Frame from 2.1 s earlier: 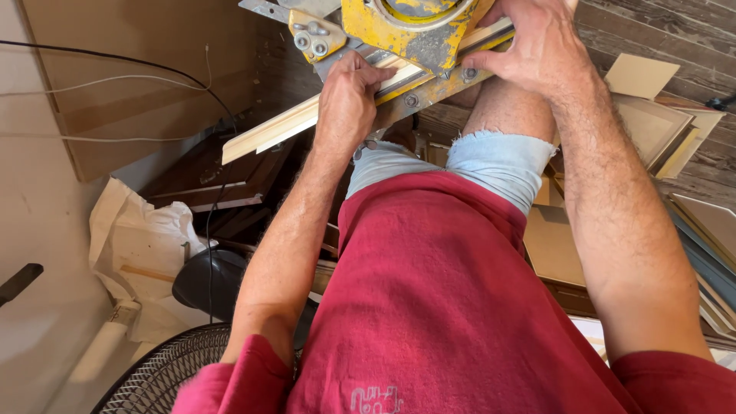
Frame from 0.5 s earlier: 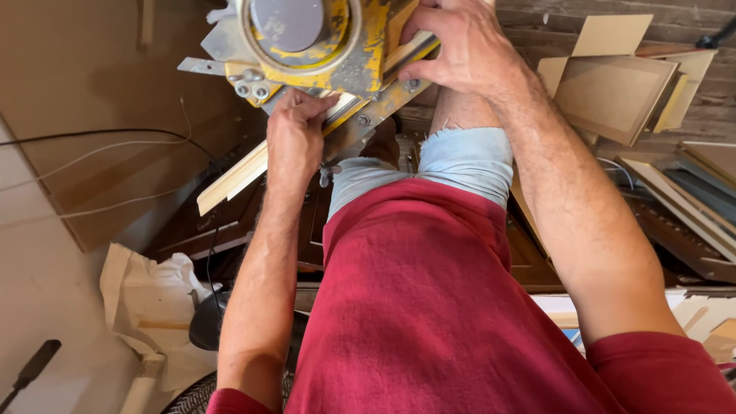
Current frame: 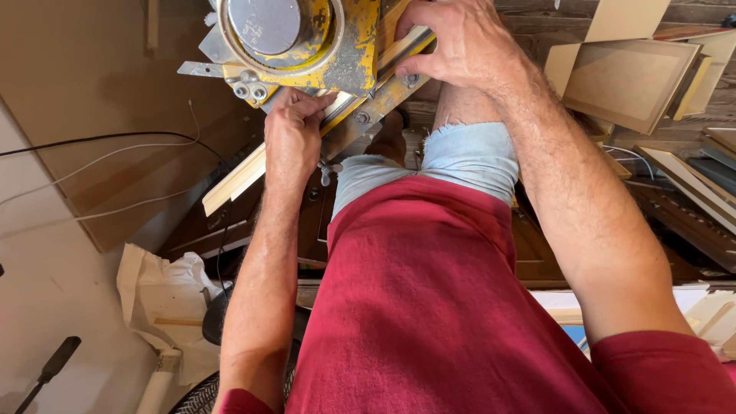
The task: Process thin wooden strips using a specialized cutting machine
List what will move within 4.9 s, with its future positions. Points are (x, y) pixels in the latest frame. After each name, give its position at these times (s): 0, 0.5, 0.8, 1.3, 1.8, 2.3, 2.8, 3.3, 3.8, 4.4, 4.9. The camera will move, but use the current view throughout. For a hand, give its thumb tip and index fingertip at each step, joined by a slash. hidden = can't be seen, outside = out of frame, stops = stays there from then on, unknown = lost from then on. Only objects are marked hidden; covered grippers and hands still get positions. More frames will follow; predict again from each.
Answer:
short thin wooden strip: (260, 174) (260, 173) (262, 169) (270, 163) (272, 164) (269, 174) (250, 193) (243, 166) (250, 156) stops
long thin wooden strip: (419, 33) (417, 34) (419, 33) outside outside outside outside outside outside outside (435, 22)
left hand: (320, 108)/(334, 93) (320, 107)/(333, 92) (320, 109)/(331, 96) (321, 112)/(331, 100) (315, 116)/(331, 97) (309, 118)/(325, 100) (312, 129)/(319, 113) (294, 111)/(297, 99) (297, 117)/(295, 100) (290, 115)/(293, 98) (293, 108)/(293, 94)
right hand: (400, 73)/(405, 35) (400, 72)/(404, 36) (402, 70)/(406, 36) (396, 81)/(402, 40) (403, 67)/(410, 37) (397, 85)/(406, 39) (399, 83)/(405, 39) (399, 83)/(407, 39) (397, 82)/(406, 40) (418, 56)/(427, 29) (423, 54)/(426, 29)

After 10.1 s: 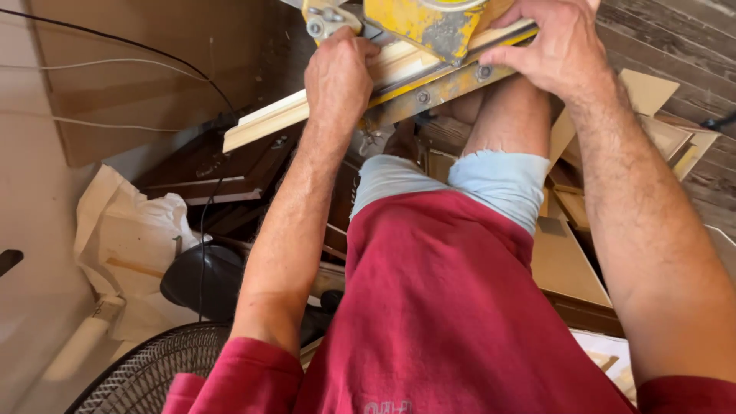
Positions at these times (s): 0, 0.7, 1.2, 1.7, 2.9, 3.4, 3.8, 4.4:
short thin wooden strip: (298, 98) (273, 118) (297, 149) (363, 193) (380, 204) (410, 202) (371, 212) (307, 175)
long thin wooden strip: (517, 28) outside outside outside outside outside outside hidden
left hand: (358, 51)/(371, 45) (349, 83)/(350, 73) (357, 131)/(370, 130) (371, 175)/(382, 146) (414, 181)/(424, 150) (465, 167)/(469, 144) (380, 179)/(378, 161) (361, 123)/(346, 154)
right hand: (481, 57)/(500, 26) (484, 62)/(505, 26) (484, 62)/(504, 26) (482, 58)/(502, 21) (496, 48)/(509, 24) (557, 13)/outside outside outside

